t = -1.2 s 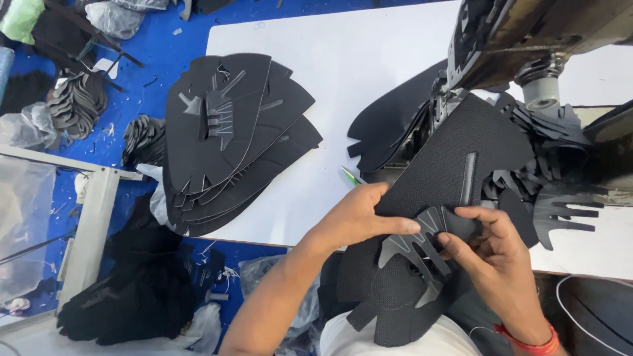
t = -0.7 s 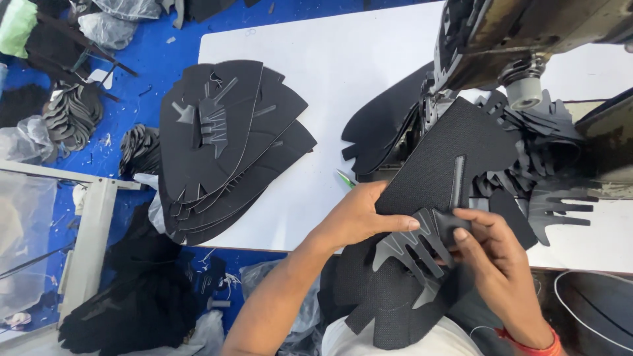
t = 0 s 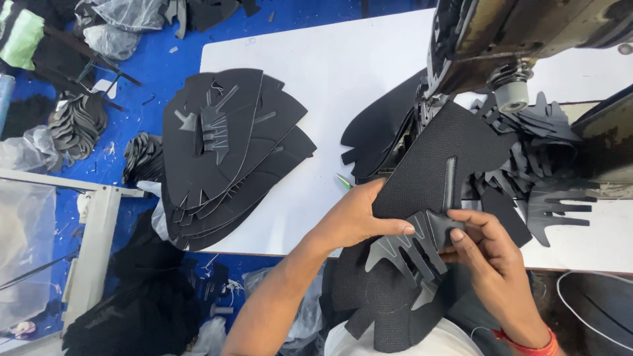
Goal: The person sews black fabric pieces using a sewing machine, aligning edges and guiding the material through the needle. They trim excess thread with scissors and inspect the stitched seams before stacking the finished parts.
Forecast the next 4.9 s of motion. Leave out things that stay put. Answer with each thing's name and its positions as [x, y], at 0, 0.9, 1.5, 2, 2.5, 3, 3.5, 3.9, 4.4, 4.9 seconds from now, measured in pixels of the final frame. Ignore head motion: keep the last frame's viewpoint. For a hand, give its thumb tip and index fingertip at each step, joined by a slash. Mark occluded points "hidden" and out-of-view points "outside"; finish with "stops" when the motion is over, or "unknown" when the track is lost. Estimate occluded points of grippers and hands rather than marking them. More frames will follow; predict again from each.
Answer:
grey pronged overlay piece: [411, 242] [410, 244] [411, 245] [412, 245] [411, 246] [410, 245] [409, 244] [408, 243] [406, 247] [405, 255]
left hand: [410, 233]/[411, 189] [409, 234]/[411, 188] [410, 234]/[412, 192] [410, 234]/[413, 193] [410, 235]/[412, 197] [408, 232]/[411, 194] [406, 232]/[410, 190] [407, 232]/[411, 193] [407, 232]/[410, 191] [412, 235]/[418, 205]
right hand: [458, 236]/[452, 215] [458, 235]/[451, 217] [459, 236]/[453, 218] [461, 235]/[454, 218] [458, 239]/[452, 219] [454, 238]/[450, 219] [475, 222]/[463, 207] [452, 233]/[446, 211] [444, 242]/[437, 231] [441, 253]/[433, 230]

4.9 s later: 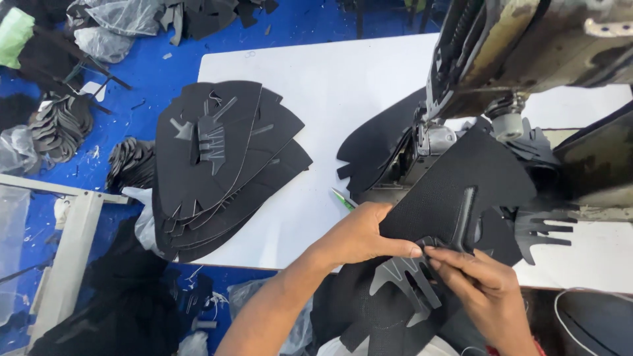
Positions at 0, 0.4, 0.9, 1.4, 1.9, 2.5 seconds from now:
black fabric shoe upper: [423, 232] [420, 206] [408, 176] [396, 158] [394, 148] [395, 148]
grey pronged overlay piece: [408, 272] [405, 239] [397, 197] [393, 166] [392, 157] [397, 156]
left hand: [417, 253]/[421, 223] [418, 211]/[408, 208] [411, 168]/[402, 169] [406, 142]/[402, 142] [402, 136]/[407, 130] [405, 134]/[407, 114]
right hand: [442, 270]/[434, 248] [436, 241]/[435, 221] [426, 201]/[429, 181] [422, 166]/[421, 151] [422, 160]/[432, 145] [437, 163]/[434, 147]

